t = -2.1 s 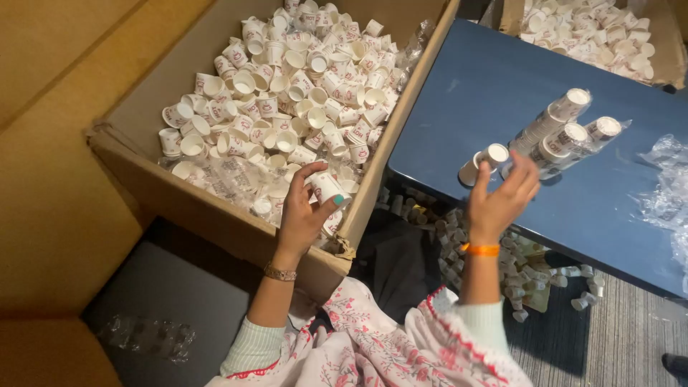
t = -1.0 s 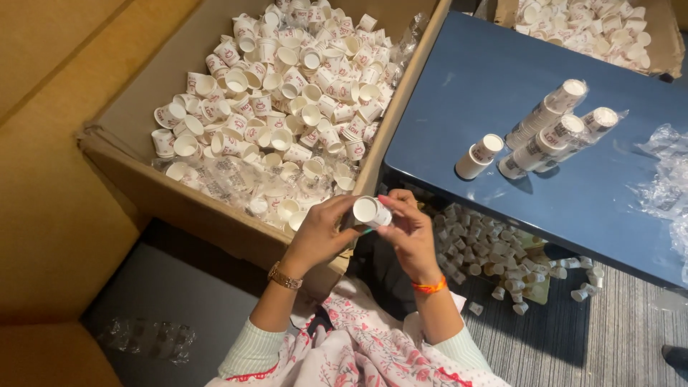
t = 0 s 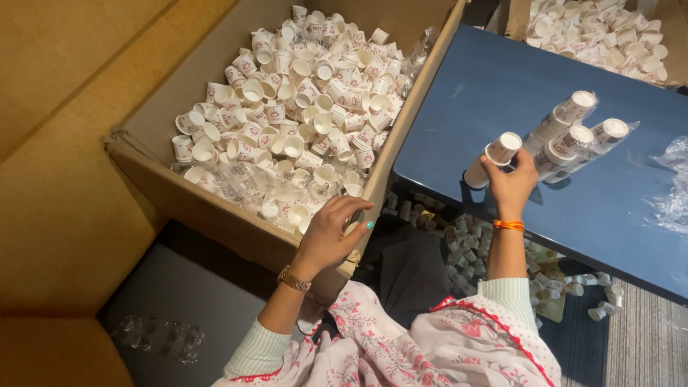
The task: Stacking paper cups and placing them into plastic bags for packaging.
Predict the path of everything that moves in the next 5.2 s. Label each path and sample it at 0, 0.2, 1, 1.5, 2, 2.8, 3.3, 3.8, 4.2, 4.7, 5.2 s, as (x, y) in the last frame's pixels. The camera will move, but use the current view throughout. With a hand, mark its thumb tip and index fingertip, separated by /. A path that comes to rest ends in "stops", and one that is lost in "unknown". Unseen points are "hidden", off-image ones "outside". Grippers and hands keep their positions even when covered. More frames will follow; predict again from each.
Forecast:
short stack of paper cups: hidden hidden hidden hidden (333, 155) (323, 151) (341, 141) (328, 154) (333, 145) stops
left hand: (367, 225)/(369, 206) (360, 224)/(364, 206) (319, 106)/(326, 91) (322, 121)/(321, 111) (330, 161)/(340, 155) (328, 149)/(330, 152) (309, 126)/(308, 123) (311, 118)/(312, 116) (322, 128)/(328, 117) (320, 193)/(325, 180) (310, 140)/(314, 132)
right hand: (484, 157)/(509, 145) (479, 165)/(514, 154) (316, 191)/(321, 185) (319, 185)/(326, 176) (331, 141)/(330, 139) (320, 156)/(318, 135) (332, 143)/(347, 126) (318, 165)/(324, 129) (324, 148)/(336, 129) stops

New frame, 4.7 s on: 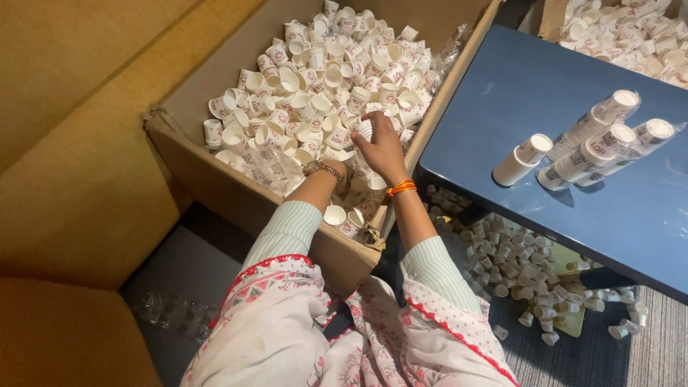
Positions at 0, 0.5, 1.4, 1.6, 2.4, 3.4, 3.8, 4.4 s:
short stack of paper cups: (365, 130) (363, 132) (355, 128) (358, 130) (388, 129) (535, 143) stops
left hand: (343, 185)/(348, 172) (338, 130)/(342, 122) (345, 117)/(350, 104) (347, 119)/(350, 108) (363, 126)/(376, 127) (353, 204)/(358, 188) (358, 189)/(360, 182) (393, 170)/(393, 152)
right hand: (352, 135)/(366, 119) (353, 137)/(364, 116) (348, 139)/(356, 113) (348, 139)/(363, 107) (371, 142)/(390, 118) (486, 176)/(531, 163) (411, 178)/(414, 172) (404, 164)/(415, 149)

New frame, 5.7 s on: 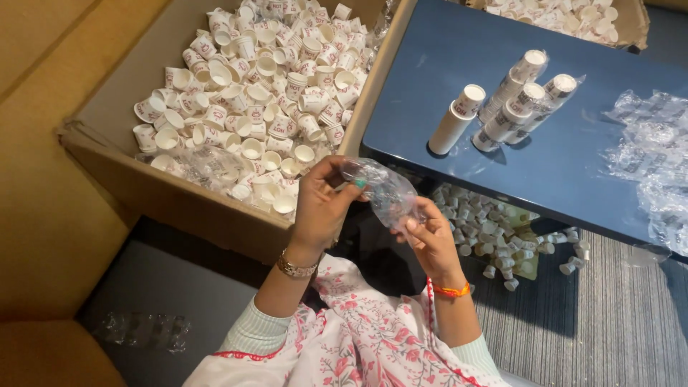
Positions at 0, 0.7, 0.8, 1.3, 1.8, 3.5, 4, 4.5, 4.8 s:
tall stack of paper cups: (455, 120) (455, 120) (455, 120) (455, 120) (455, 120) (506, 243) (556, 165) (533, 172) (533, 197)
clear plastic sleeve bag: (382, 189) (457, 232) (466, 255) (464, 172) (543, 92) (545, 255) (568, 170) (532, 174) (538, 195)
left hand: (360, 183)/(358, 165) (407, 217)/(414, 207) (416, 225)/(424, 214) (411, 197)/(413, 197) (449, 127)/(447, 133) (438, 230)/(437, 215) unknown
right hand: (411, 223)/(408, 196) (422, 224)/(425, 207) (425, 224)/(425, 213) (468, 200)/(463, 201) (485, 139)/(484, 135) (450, 222)/(470, 203) (512, 165)/(553, 164) (517, 173)/(559, 168) (509, 178)/(550, 171)

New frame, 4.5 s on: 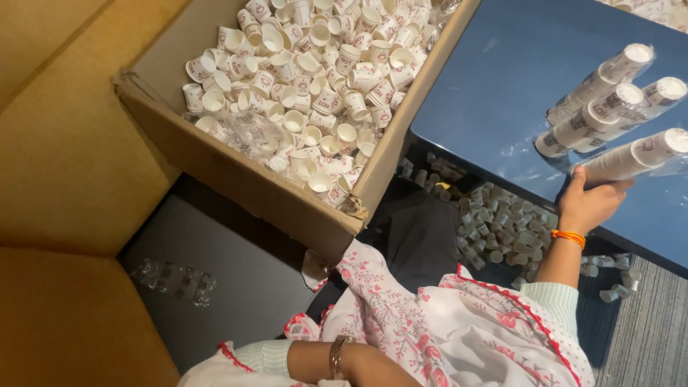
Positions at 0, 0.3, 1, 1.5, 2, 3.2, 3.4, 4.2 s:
tall stack of paper cups: (629, 160) (629, 181) stops
clear plastic sleeve bag: (636, 157) (654, 171) stops
right hand: (577, 176)/(629, 176) (569, 179)/(620, 177) (315, 149)/(317, 132) (369, 108)/(374, 93) (355, 117)/(366, 91) (365, 111)/(380, 91) (361, 113)/(379, 93) (351, 120)/(370, 100)

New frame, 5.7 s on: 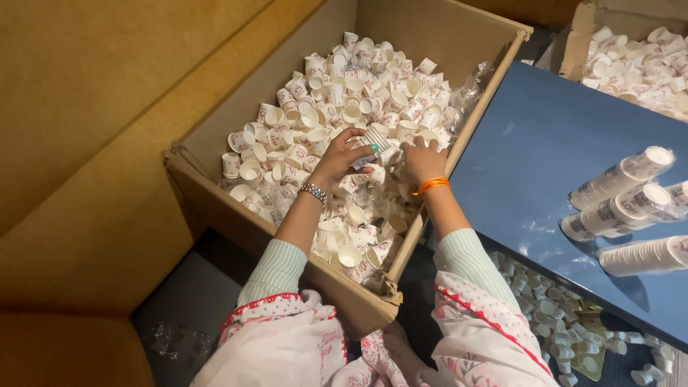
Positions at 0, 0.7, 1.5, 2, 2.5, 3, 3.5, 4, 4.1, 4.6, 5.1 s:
stack of nested paper cups: (369, 145) (369, 160) (364, 147) (362, 146) (372, 142) (367, 140) (361, 137) (373, 155) (371, 149) (379, 169) (374, 152)
left hand: (372, 148)/(368, 134) (372, 154)/(370, 148) (368, 143)/(367, 134) (369, 143)/(364, 135) (375, 153)/(371, 132) (370, 147)/(366, 129) (366, 145)/(362, 127) (382, 171)/(382, 139) (378, 165)/(377, 138) (385, 180)/(388, 141) (382, 171)/(385, 142)
right hand: (400, 159)/(400, 140) (401, 136)/(393, 143) (381, 182)/(370, 173) (387, 154)/(394, 154) (390, 144)/(391, 133) (400, 198)/(400, 191) (400, 143)/(406, 135) (403, 147)/(397, 134) (406, 142)/(406, 131) (401, 133)/(389, 145) (392, 138)/(391, 140)

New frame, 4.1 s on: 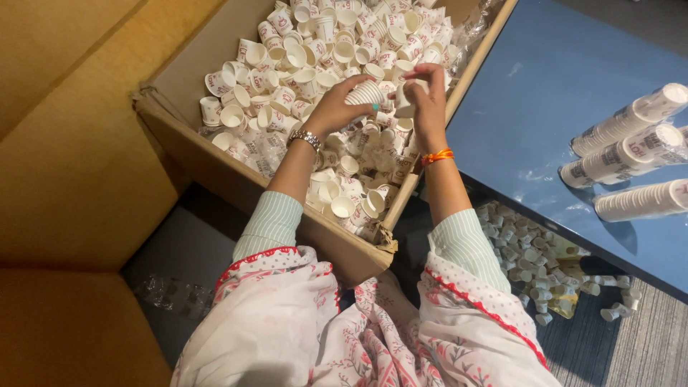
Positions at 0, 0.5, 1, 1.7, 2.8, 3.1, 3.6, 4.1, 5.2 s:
stack of nested paper cups: (367, 96) (375, 119) (370, 98) (579, 111) (443, 159) (456, 170) (508, 238) (500, 243) (402, 97)
large cardboard box of cups: (321, 88) (321, 88) (321, 88) (321, 88) (321, 88) (321, 88) (354, 41) (313, 108) (311, 113)
left hand: (374, 114)/(373, 83) (381, 132)/(386, 86) (379, 122)/(383, 87) (490, 266)/(485, 228) unknown
right hand: (408, 87)/(408, 73) (402, 76)/(387, 91) (392, 82)/(390, 85) (566, 124)/(629, 76) (451, 169)/(464, 131) (459, 180)/(476, 141) (511, 245)/(539, 214) (505, 251)/(531, 221) (393, 98)/(416, 72)

